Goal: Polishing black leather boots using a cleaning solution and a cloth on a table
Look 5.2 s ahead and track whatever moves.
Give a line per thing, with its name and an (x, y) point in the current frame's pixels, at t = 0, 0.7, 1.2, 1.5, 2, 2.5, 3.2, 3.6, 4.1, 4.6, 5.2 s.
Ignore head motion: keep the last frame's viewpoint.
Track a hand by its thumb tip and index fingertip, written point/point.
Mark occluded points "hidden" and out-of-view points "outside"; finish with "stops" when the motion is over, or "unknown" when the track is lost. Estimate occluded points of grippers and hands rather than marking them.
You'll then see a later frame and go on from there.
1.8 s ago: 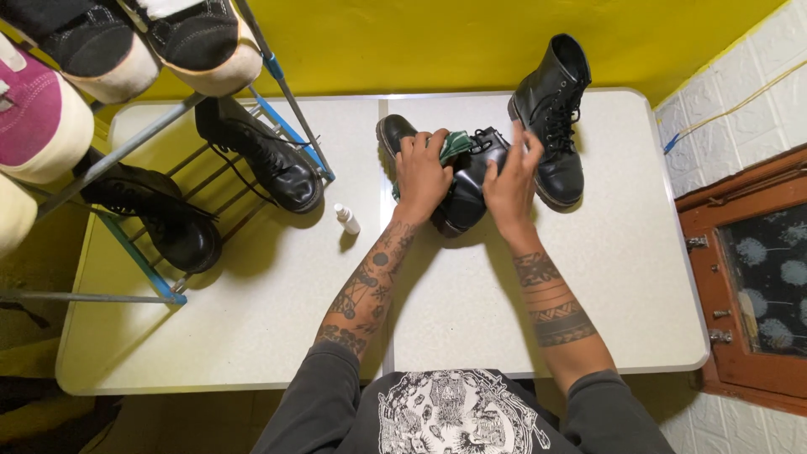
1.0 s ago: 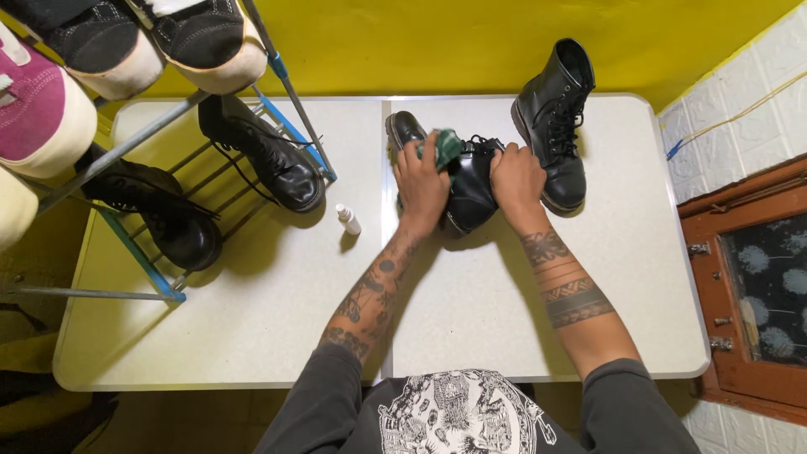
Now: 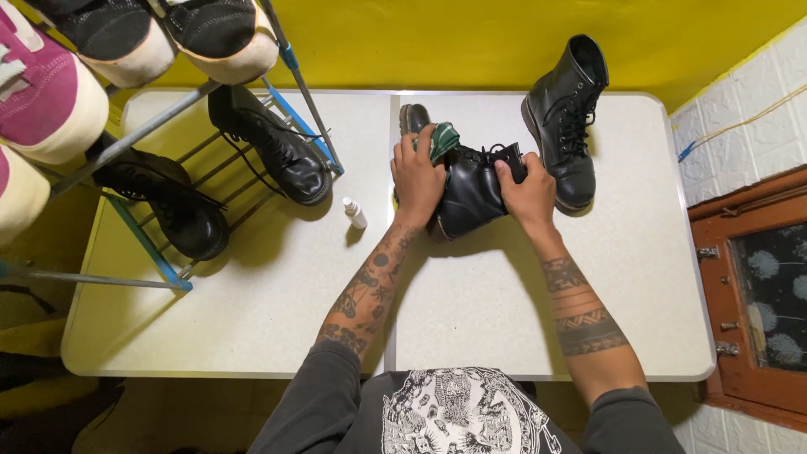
black leather boot: (459, 182) (451, 182) (452, 180) (447, 180) (454, 180) (452, 176) (436, 166) (449, 176) (433, 167) (453, 180) (442, 169)
green plaid cloth: (440, 140) (437, 156) (445, 167) (437, 165) (437, 130) (447, 166) (447, 179) (440, 156) (438, 171) (433, 155) (446, 172)
left hand: (436, 169)/(432, 128) (440, 179)/(427, 145) (448, 192)/(433, 159) (443, 186)/(426, 156) (443, 151)/(424, 120) (449, 194)/(436, 155) (450, 204)/(437, 170) (442, 182)/(428, 147) (442, 197)/(426, 164) (434, 180)/(422, 149) (446, 197)/(436, 164)
right hand: (498, 163)/(518, 171) (486, 171)/(486, 168) (489, 176)/(501, 141) (480, 173)/(485, 140) (490, 183)/(501, 146) (474, 161)/(481, 147) (470, 147)/(467, 154) (480, 151)/(477, 165) (472, 152)/(463, 164) (492, 163)/(482, 172) (472, 161)/(467, 164)

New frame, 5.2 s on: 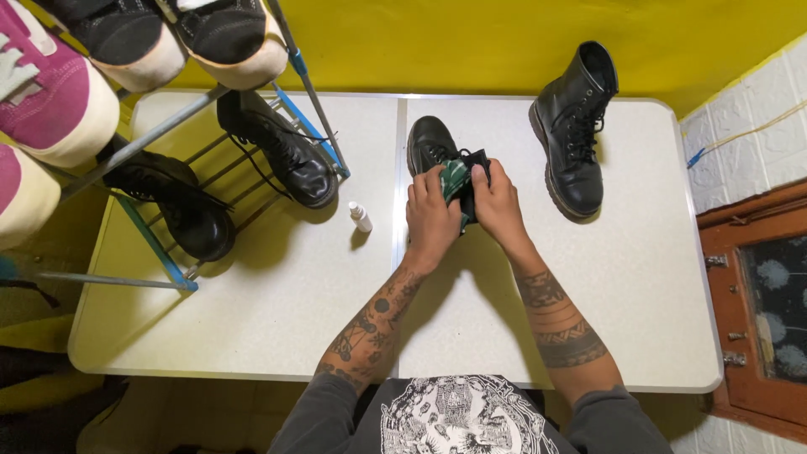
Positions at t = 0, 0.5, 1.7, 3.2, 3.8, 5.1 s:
black leather boot: (449, 174) (472, 186) (460, 180) (473, 188) (457, 175) (463, 239)
green plaid cloth: (453, 178) (440, 165) (452, 176) (448, 180) (463, 179) (478, 112)
left hand: (453, 202)/(443, 169) (442, 184)/(431, 157) (449, 199)/(444, 166) (445, 205)/(440, 171) (458, 202)/(455, 168) (457, 123)/(455, 101)
right hand: (479, 167)/(474, 169) (519, 183)/(515, 180) (490, 176)/(483, 176) (518, 175)/(508, 176) (486, 176)/(486, 165) (504, 110)/(493, 94)

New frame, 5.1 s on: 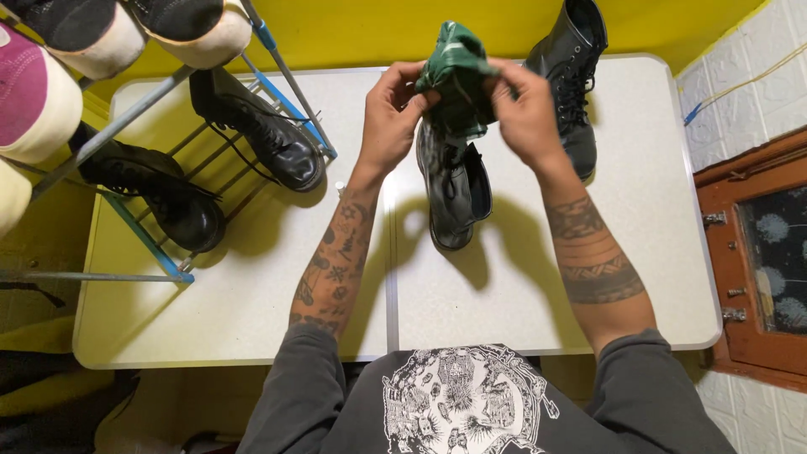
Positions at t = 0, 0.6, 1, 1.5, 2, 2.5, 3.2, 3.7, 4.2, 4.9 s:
black leather boot: (451, 183) (451, 183) (451, 183) (451, 183) (451, 183) (451, 183) (451, 183) (447, 217) (457, 211) (456, 206)
green plaid cloth: (458, 78) (463, 113) (463, 140) (460, 133) (457, 138) (464, 126) (451, 156) (446, 171) (448, 145) (448, 160)
left hand: (437, 92)/(433, 68) (451, 115)/(449, 89) (456, 163)/(445, 111) (428, 134)/(452, 97) (437, 122)/(436, 112) (421, 154)/(438, 131) (416, 178)/(423, 151) (440, 165)/(430, 165) (443, 151)/(436, 138) (443, 164)/(433, 153)
right hand: (484, 74)/(473, 58) (448, 127)/(467, 107) (493, 118)/(475, 117) (478, 106)/(478, 91) (505, 101)/(492, 93) (507, 137)/(475, 95) (480, 171)/(460, 144) (461, 167)/(458, 156) (455, 148)/(458, 133) (453, 164)/(455, 152)

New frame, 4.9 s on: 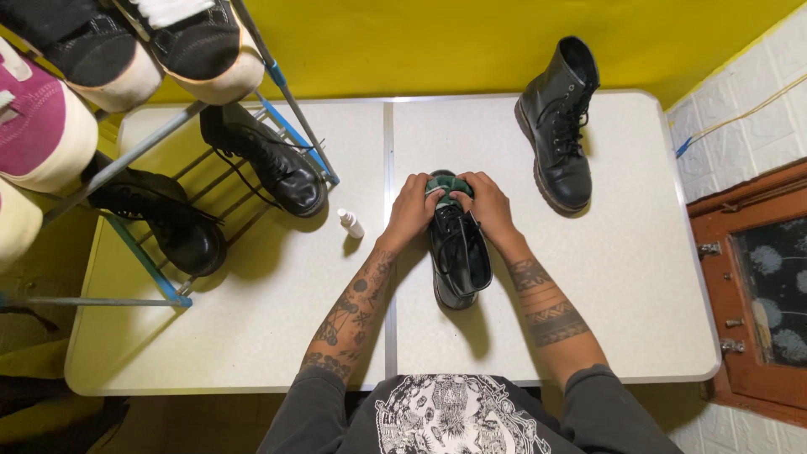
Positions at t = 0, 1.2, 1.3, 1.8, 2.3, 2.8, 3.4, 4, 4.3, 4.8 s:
green plaid cloth: (448, 188) (448, 168) (448, 157) (459, 181) (461, 183) (438, 182) (437, 182) (467, 184) (436, 183) (451, 187)
left hand: (443, 192)/(433, 181) (442, 173)/(434, 160) (443, 162)/(435, 150) (442, 195)/(447, 175) (443, 194)/(448, 177) (413, 205)/(418, 175) (417, 191)/(421, 175) (450, 191)/(455, 175) (414, 190)/(416, 174) (440, 194)/(434, 179)
right hand: (453, 192)/(455, 180) (455, 173)/(457, 158) (454, 164)/(457, 150) (471, 186)/(467, 164) (475, 188)/(469, 167) (454, 186)/(446, 168) (456, 186)/(449, 168) (483, 191)/(478, 171) (448, 188)/(446, 167) (465, 197)/(462, 181)

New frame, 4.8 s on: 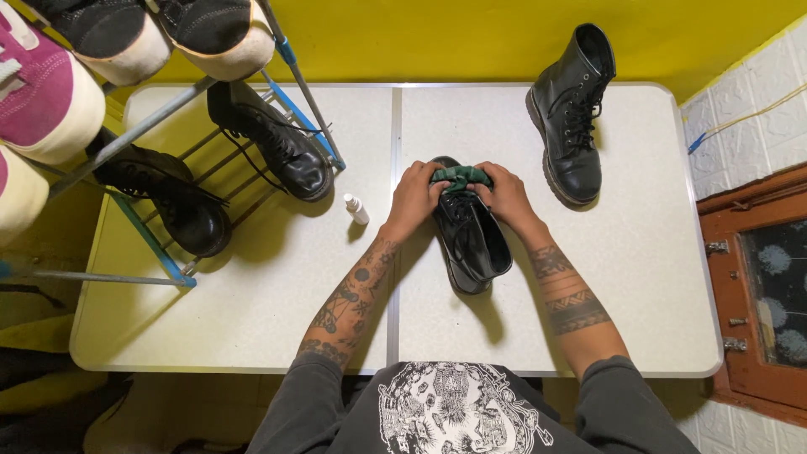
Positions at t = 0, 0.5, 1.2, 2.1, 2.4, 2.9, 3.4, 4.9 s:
black leather boot: (469, 230) (471, 229) (469, 225) (469, 229) (471, 232) (467, 232) (467, 232) (451, 219)
green plaid cloth: (459, 177) (457, 174) (451, 154) (455, 159) (457, 178) (453, 165) (452, 179) (450, 161)
left hand: (447, 183)/(442, 168) (447, 184)/(439, 165) (433, 164)/(429, 153) (432, 172)/(433, 156) (438, 193)/(437, 175) (433, 177)/(435, 158) (435, 195)/(438, 173) (439, 169)/(435, 150)
right hand: (473, 187)/(470, 171) (465, 182)/(469, 163) (464, 164)/(464, 154) (467, 170)/(468, 159) (471, 189)/(469, 173) (466, 176)/(462, 159) (460, 181)/(459, 167) (460, 173)/(462, 153)

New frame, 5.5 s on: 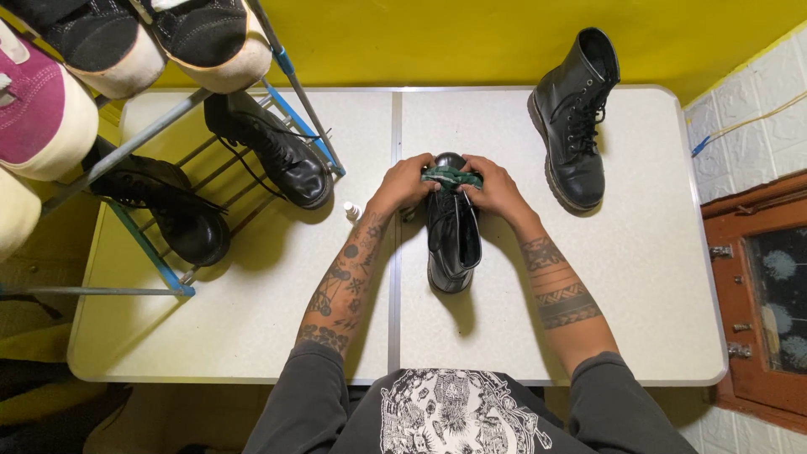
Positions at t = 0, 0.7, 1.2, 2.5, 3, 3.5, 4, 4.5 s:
black leather boot: (453, 227) (455, 227) (450, 230) (449, 230) (449, 225) (449, 233) (450, 233) (454, 243)
green plaid cloth: (451, 178) (453, 170) (453, 169) (449, 176) (450, 152) (449, 186) (452, 164) (450, 189)
left hand: (437, 187)/(435, 170) (445, 176)/(438, 165) (443, 185)/(442, 146) (441, 188)/(438, 148) (441, 160)/(438, 141) (439, 196)/(433, 181) (442, 175)/(436, 162) (432, 198)/(437, 177)
right hand: (462, 190)/(463, 173) (463, 181)/(463, 166) (459, 183)/(456, 156) (460, 191)/(458, 171) (461, 165)/(459, 146) (462, 196)/(459, 177) (464, 177)/(466, 161) (462, 201)/(462, 184)

